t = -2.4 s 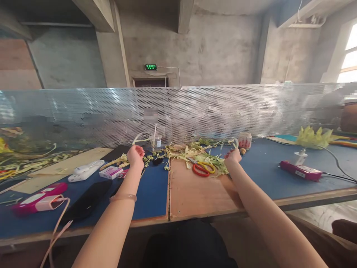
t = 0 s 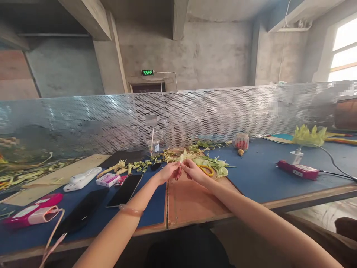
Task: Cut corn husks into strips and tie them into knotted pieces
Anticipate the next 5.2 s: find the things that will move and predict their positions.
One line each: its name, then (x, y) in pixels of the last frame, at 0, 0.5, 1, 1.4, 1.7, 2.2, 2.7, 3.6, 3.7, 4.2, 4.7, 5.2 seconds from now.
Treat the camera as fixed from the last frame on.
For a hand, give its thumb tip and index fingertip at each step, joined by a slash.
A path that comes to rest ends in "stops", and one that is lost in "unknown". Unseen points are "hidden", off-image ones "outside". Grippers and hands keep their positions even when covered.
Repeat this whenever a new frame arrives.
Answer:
pale green corn husk strips: (182, 159) (181, 159) (181, 160) (184, 166) (187, 163) (186, 159) (179, 156) (169, 163) (172, 166) (159, 164) (139, 160) (160, 155)
small black bundle of cord: (155, 166) (155, 166) (155, 166) (155, 166) (155, 166) (155, 166) (155, 166) (155, 166) (155, 166) (156, 165) (157, 164) (190, 169)
left hand: (181, 162)/(179, 172) (181, 163)/(180, 172) (184, 169)/(180, 176) (187, 176)/(182, 181) (188, 177)/(182, 182) (188, 174)/(182, 182) unknown
right hand: (180, 164)/(184, 168) (181, 165)/(183, 166) (182, 163)/(181, 170) (184, 159)/(179, 161) (190, 143)/(190, 150) (187, 128)/(190, 135) (170, 128)/(174, 139) (164, 130)/(167, 140) (162, 131)/(166, 141) (156, 119)/(158, 128) (158, 169)/(156, 167) (185, 162)/(185, 165)

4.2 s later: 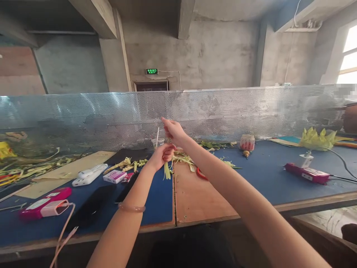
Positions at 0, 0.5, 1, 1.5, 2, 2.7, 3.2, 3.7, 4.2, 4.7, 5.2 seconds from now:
pale green corn husk strips: (167, 162) (147, 158) (167, 153) (179, 154) (177, 154) (179, 156) (169, 169) (175, 163) (174, 165) (171, 173) (171, 172)
small black bundle of cord: (162, 163) (162, 163) (197, 169) (201, 171) (191, 172) (201, 169) hidden hidden hidden hidden hidden
left hand: (172, 145)/(168, 150) (146, 142)/(144, 150) (171, 150)/(169, 158) (182, 157)/(183, 164) (181, 156)/(180, 162) (181, 158)/(180, 164) (181, 166)/(181, 165) (180, 160)/(180, 165) (182, 159)/(182, 165) (185, 158)/(187, 163) (183, 159)/(183, 164)
right hand: (165, 118)/(166, 126) (164, 168)/(161, 166) (191, 162)/(191, 164) (206, 180)/(201, 177) (197, 146)/(197, 148) (197, 146)/(197, 148) (184, 156)/(183, 155) (183, 158)/(182, 158) (186, 160)/(183, 157) (188, 160)/(184, 159) (185, 160)/(181, 158)

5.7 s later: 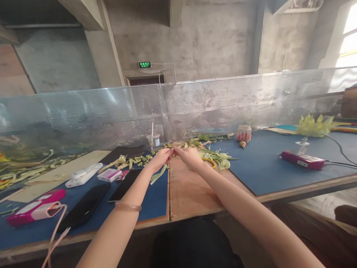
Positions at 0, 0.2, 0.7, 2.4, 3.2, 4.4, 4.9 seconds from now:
red and yellow scissors: (209, 162) (209, 162) (209, 162) (202, 159) (179, 175) (174, 172) (175, 172)
left hand: (175, 149)/(173, 157) (174, 149)/(173, 156) (172, 147)/(172, 151) (168, 147)/(171, 149) (169, 147)/(171, 149) (169, 145)/(171, 146) (170, 144)/(173, 144)
right hand: (178, 154)/(174, 148) (178, 154)/(174, 148) (175, 153)/(176, 141) (199, 150)/(198, 168) (178, 164)/(172, 182) (175, 162)/(167, 176) (176, 161)/(168, 176)

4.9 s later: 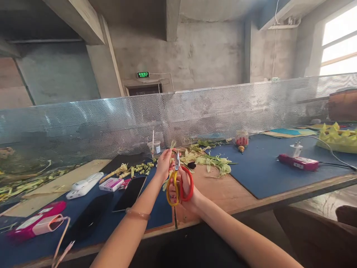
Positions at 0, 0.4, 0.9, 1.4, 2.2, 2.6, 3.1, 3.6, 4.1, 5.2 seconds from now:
red and yellow scissors: (179, 179) (179, 178) (182, 176) (183, 177) (184, 177) (184, 177) (186, 176) (188, 177) stops
left hand: (173, 151)/(176, 151) (175, 151)/(178, 152) (177, 153)/(179, 155) (178, 154)/(180, 156) (177, 154)/(179, 156) (178, 154)/(180, 156) (178, 155)/(179, 158) (177, 155)/(179, 158) (178, 155)/(180, 158) (180, 155)/(182, 159)
right hand: (180, 167)/(173, 183) (181, 167)/(173, 182) (184, 165)/(177, 179) (186, 165)/(180, 179) (186, 165)/(181, 182) (186, 166)/(182, 181) (188, 165)/(184, 180) (190, 165)/(186, 177) (190, 165)/(187, 178) (192, 164)/(190, 178)

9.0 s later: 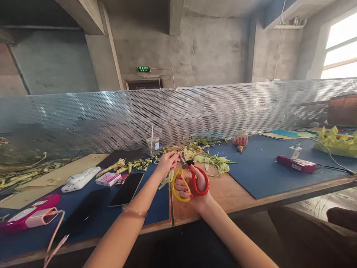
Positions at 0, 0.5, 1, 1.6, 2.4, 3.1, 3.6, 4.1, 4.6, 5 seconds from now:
red and yellow scissors: (188, 176) (189, 176) (189, 176) (189, 176) (190, 177) (189, 176) (192, 175) (213, 160) (221, 170) (229, 171)
left hand: (180, 154)/(182, 157) (180, 155)/(183, 158) (181, 154)/(183, 159) (182, 155)/(184, 158) (183, 155)/(184, 158) (183, 155)/(185, 159) (179, 152)/(182, 155) (175, 151)/(178, 155) stops
right hand: (191, 165)/(185, 178) (191, 166)/(185, 178) (192, 165)/(184, 178) (192, 165)/(186, 178) (192, 164)/(188, 180) (192, 164)/(186, 178) (194, 165)/(189, 174) (207, 152)/(206, 162) (219, 167)/(222, 166) (176, 172)/(180, 174)

